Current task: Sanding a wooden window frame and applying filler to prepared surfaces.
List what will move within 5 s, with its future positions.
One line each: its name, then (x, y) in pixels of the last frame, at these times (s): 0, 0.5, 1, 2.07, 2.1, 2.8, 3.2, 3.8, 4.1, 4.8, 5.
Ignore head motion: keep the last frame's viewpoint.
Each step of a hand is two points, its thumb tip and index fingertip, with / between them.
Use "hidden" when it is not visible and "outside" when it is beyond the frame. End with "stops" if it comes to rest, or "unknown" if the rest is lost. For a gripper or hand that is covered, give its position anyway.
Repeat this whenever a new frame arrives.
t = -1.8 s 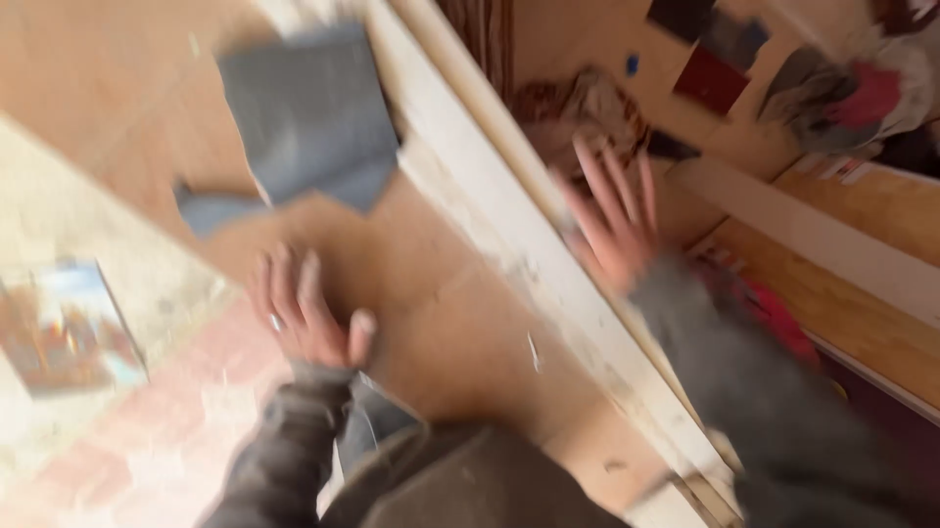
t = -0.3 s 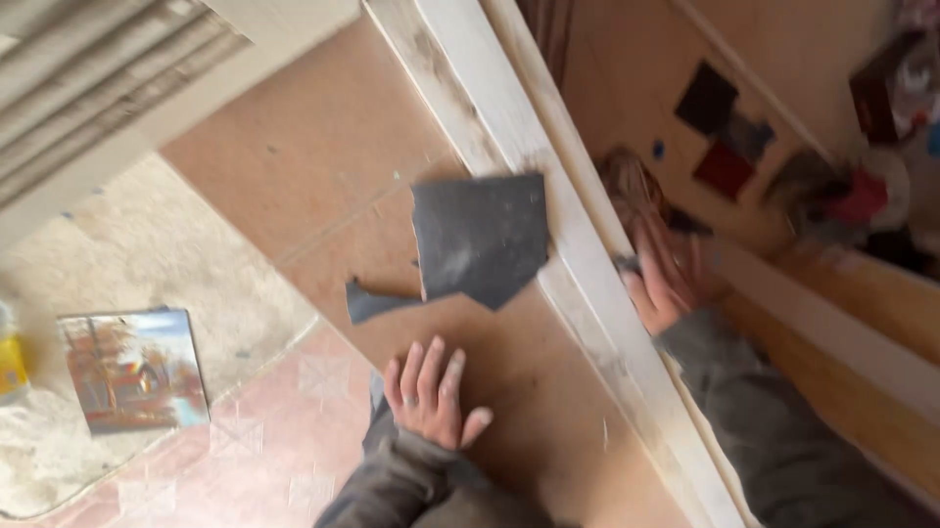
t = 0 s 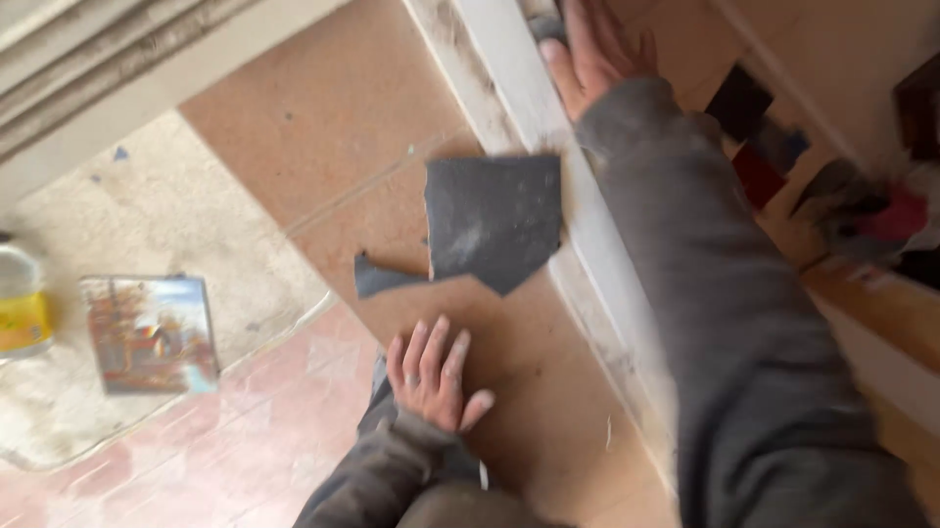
small folded gray sandpaper piece: (545, 28) (564, 58) (582, 86) (713, 347) (706, 329) (741, 419) (754, 407) (759, 432) (755, 399) (787, 428) (783, 451)
left hand: (489, 391)/(460, 335) (491, 383)/(460, 326) (497, 396)/(467, 335) (544, 395)/(515, 346) (543, 393)/(515, 345) (709, 449)/(749, 444) (717, 437)/(747, 408) (727, 470)/(757, 443) (726, 459)/(759, 432) (756, 457)/(780, 432) (755, 489)/(778, 460)
right hand: (552, 59)/outside (579, 118)/(590, 50) (585, 113)/(601, 46) (698, 350)/(741, 302) (691, 328)/(738, 279) (707, 403)/(781, 393) outside (680, 520)/(703, 512) (686, 521)/(708, 512) (685, 515)/(707, 509) (681, 512)/(705, 508)

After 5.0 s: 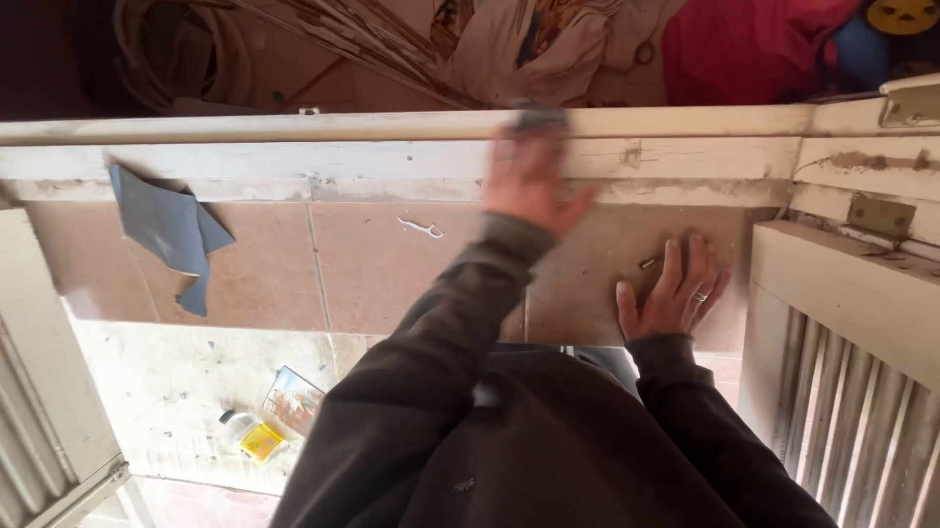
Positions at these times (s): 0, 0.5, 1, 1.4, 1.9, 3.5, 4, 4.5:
small folded gray sandpaper piece: (539, 122) (351, 151) (493, 146) (596, 117) (531, 130) hidden hidden hidden
left hand: (599, 182)/(565, 130) (389, 180)/(373, 153) (466, 183)/(494, 141) (550, 198)/(597, 120) (476, 226)/(541, 128) (570, 175)/(641, 104) (648, 169)/(658, 118) unknown
right hand: (622, 284)/(676, 245) (628, 284)/(680, 244) (651, 278)/(704, 241) (649, 267)/(701, 232) (647, 268)/(700, 236) (643, 264)/(693, 222) (639, 263)/(693, 221) (630, 263)/(680, 218)

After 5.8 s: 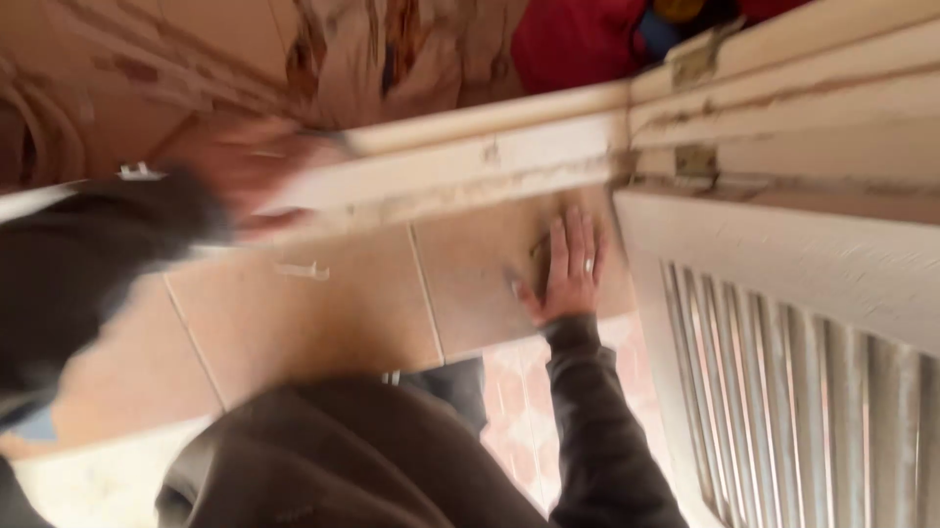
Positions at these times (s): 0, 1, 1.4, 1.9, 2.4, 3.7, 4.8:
small folded gray sandpaper piece: (335, 144) (436, 127) (387, 133) (399, 144) (365, 149) (441, 152) (293, 198)
left hand: (561, 176)/(586, 98) (441, 186)/(483, 142) (387, 201)/(416, 146) (397, 214)/(426, 147) (363, 216)/(392, 155) (446, 219)/(441, 151) (339, 238)/(338, 179)
right hand: (516, 281)/(562, 225) (529, 275)/(585, 219) (531, 278)/(588, 221) (529, 281)/(577, 222) (525, 277)/(568, 220) (519, 290)/(552, 235) (522, 287)/(566, 231)

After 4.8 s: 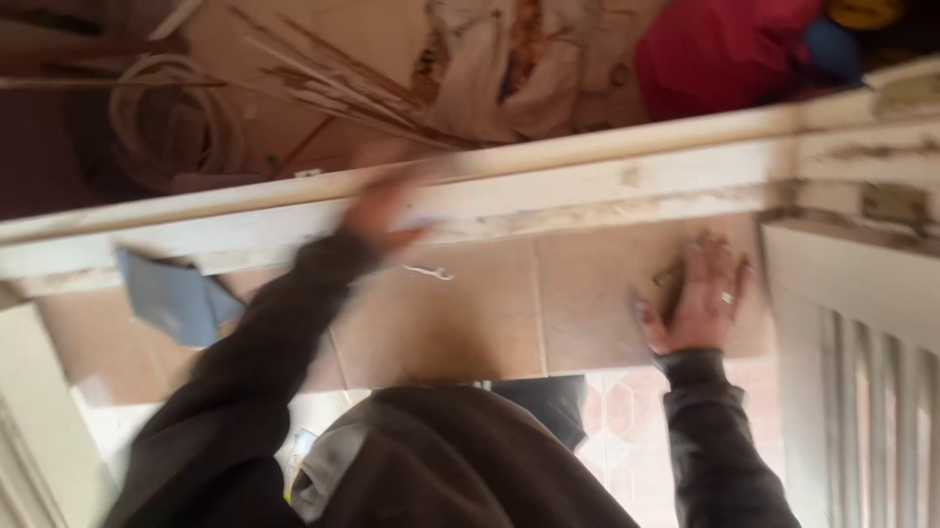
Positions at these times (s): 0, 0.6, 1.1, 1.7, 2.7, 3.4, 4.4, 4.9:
small folded gray sandpaper piece: (432, 169) (468, 165) (495, 149) (736, 114) (810, 94) (533, 136) (560, 152) (564, 142)
left hand: (465, 215)/(478, 156) (488, 218)/(505, 156) (499, 214)/(528, 144) (674, 183)/(714, 115) (736, 172)/(769, 95) (513, 214)/(560, 144) (558, 211)/(590, 146) (536, 218)/(575, 143)
right hand: (643, 296)/(704, 245) (646, 295)/(700, 241) (643, 297)/(700, 242) (657, 289)/(723, 235) (652, 290)/(717, 237) (659, 295)/(721, 240) (647, 301)/(713, 245) (652, 290)/(712, 238)

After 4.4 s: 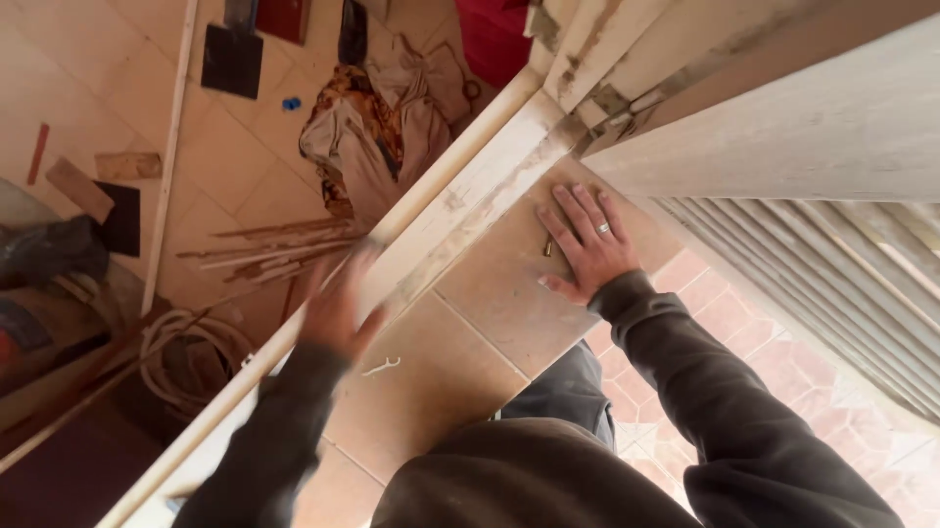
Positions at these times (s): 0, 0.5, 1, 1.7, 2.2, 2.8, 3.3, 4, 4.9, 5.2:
small folded gray sandpaper piece: (367, 248) (370, 235) (356, 241) (465, 135) (432, 174) (404, 205) (212, 410) (304, 329) (268, 358) (192, 430)
left hand: (403, 284)/(384, 227) (401, 294)/(375, 232) (393, 301)/(365, 236) (508, 221)/(459, 152) (474, 241)/(426, 191) (450, 270)/(405, 220) (269, 404)/(221, 403) (325, 353)/(287, 350) (321, 366)/(269, 365) (240, 406)/(203, 423)
right hand: (539, 279)/(546, 206) (535, 269)/(543, 200) (533, 272)/(544, 202) (531, 285)/(538, 213) (527, 292)/(530, 221) (523, 296)/(531, 226) (514, 305)/(525, 236) (506, 314)/(520, 247) (510, 307)/(522, 244) (513, 305)/(530, 239)

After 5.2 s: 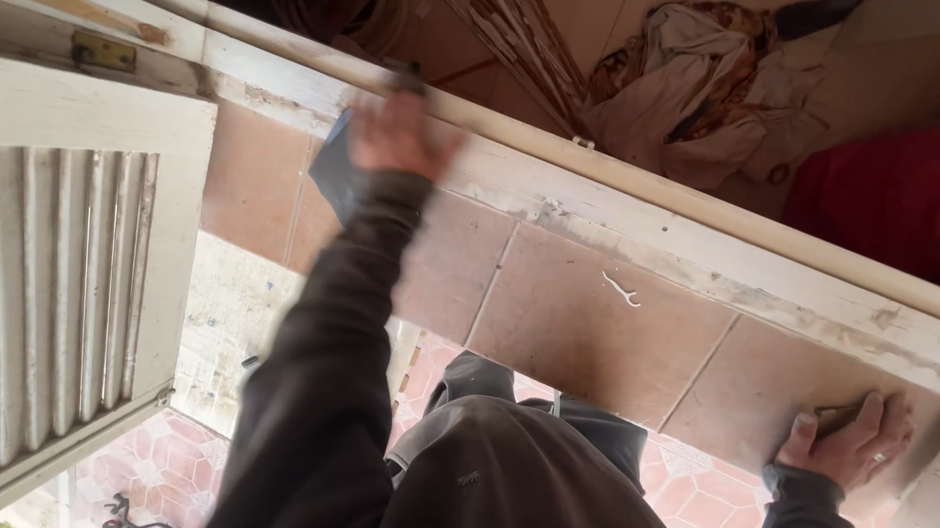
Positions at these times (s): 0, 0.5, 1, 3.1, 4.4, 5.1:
small folded gray sandpaper piece: (407, 85) (466, 102) (507, 118) (357, 66) (520, 111) (573, 106)
left hand: (464, 132)/(418, 93) (504, 148)/(469, 112) (406, 99)/(371, 68) (414, 121)/(366, 60) (520, 98)/(536, 79) (550, 112)/(570, 92)
right hand: (804, 414)/(876, 399) (805, 417)/(877, 406) (829, 436)/(884, 424) (779, 480)/(814, 478) (541, 120)/(539, 109) (740, 134)/(781, 105)

